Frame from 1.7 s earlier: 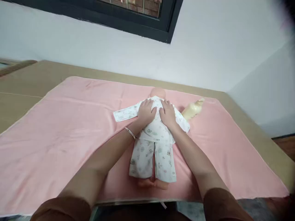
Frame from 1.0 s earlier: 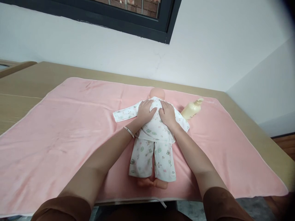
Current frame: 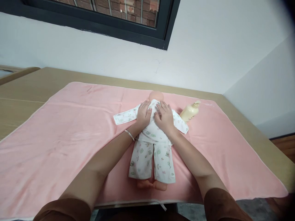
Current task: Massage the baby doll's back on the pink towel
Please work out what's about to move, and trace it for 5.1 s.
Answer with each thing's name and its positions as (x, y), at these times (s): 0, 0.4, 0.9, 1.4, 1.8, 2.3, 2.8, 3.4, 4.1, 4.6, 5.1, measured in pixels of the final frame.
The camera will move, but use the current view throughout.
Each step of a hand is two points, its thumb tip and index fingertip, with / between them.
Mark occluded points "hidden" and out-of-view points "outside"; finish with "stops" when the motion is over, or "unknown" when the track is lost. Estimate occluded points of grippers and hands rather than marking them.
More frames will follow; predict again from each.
left hand: (151, 108)/(151, 102) (151, 108)/(152, 103) (150, 108)/(153, 105) (150, 108)/(153, 105) (150, 108)/(153, 105) (150, 109)/(153, 105) (150, 108)/(152, 105) (187, 108)/(186, 107) (174, 109)/(182, 112) (159, 102)/(169, 99) (159, 98)/(166, 99)
right hand: (156, 113)/(155, 105) (154, 114)/(153, 106) (153, 116)/(151, 108) (153, 116)/(151, 108) (153, 116)/(151, 108) (153, 115)/(151, 108) (154, 123)/(152, 111) (199, 107)/(198, 98) (190, 102)/(190, 95) (154, 106)/(157, 89) (137, 124)/(141, 100)

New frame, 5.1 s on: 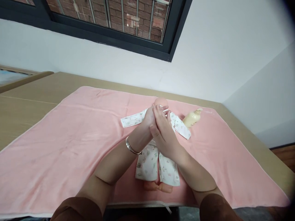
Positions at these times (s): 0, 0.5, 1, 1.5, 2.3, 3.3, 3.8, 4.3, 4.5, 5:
left hand: (167, 104)/(173, 105) (163, 102)/(168, 98) (158, 99)/(170, 93) (168, 103)/(177, 102) (153, 99)/(168, 95) unknown
right hand: (150, 125)/(152, 105) (163, 112)/(162, 100) (162, 125)/(166, 103) (170, 117)/(163, 112) (157, 128)/(162, 103) (166, 126)/(163, 99) unknown

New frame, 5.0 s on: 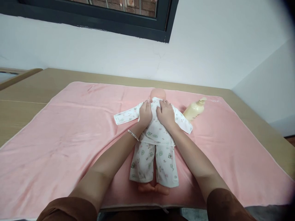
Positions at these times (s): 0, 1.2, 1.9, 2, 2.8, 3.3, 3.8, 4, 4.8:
left hand: (148, 100)/(153, 102) (150, 102)/(152, 101) (144, 100)/(152, 101) (144, 100)/(152, 101) (144, 100)/(151, 101) (144, 100)/(151, 101) (151, 105)/(152, 102) (151, 106)/(152, 104) (153, 106)/(152, 102)
right hand: (158, 108)/(159, 102) (157, 109)/(156, 103) (160, 110)/(157, 105) (157, 111)/(156, 104) (155, 113)/(152, 109) (155, 112)/(154, 105) (163, 111)/(159, 108) (166, 108)/(163, 105) (161, 105)/(163, 103)

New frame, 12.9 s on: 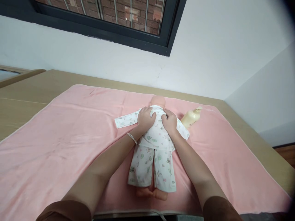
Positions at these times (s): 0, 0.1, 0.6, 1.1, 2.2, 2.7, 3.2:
right hand: (164, 115)/(162, 109) (164, 115)/(162, 109) (164, 115)/(161, 111) (163, 115)/(160, 111) (163, 115)/(160, 111) (162, 113)/(162, 105) (155, 117)/(153, 110)

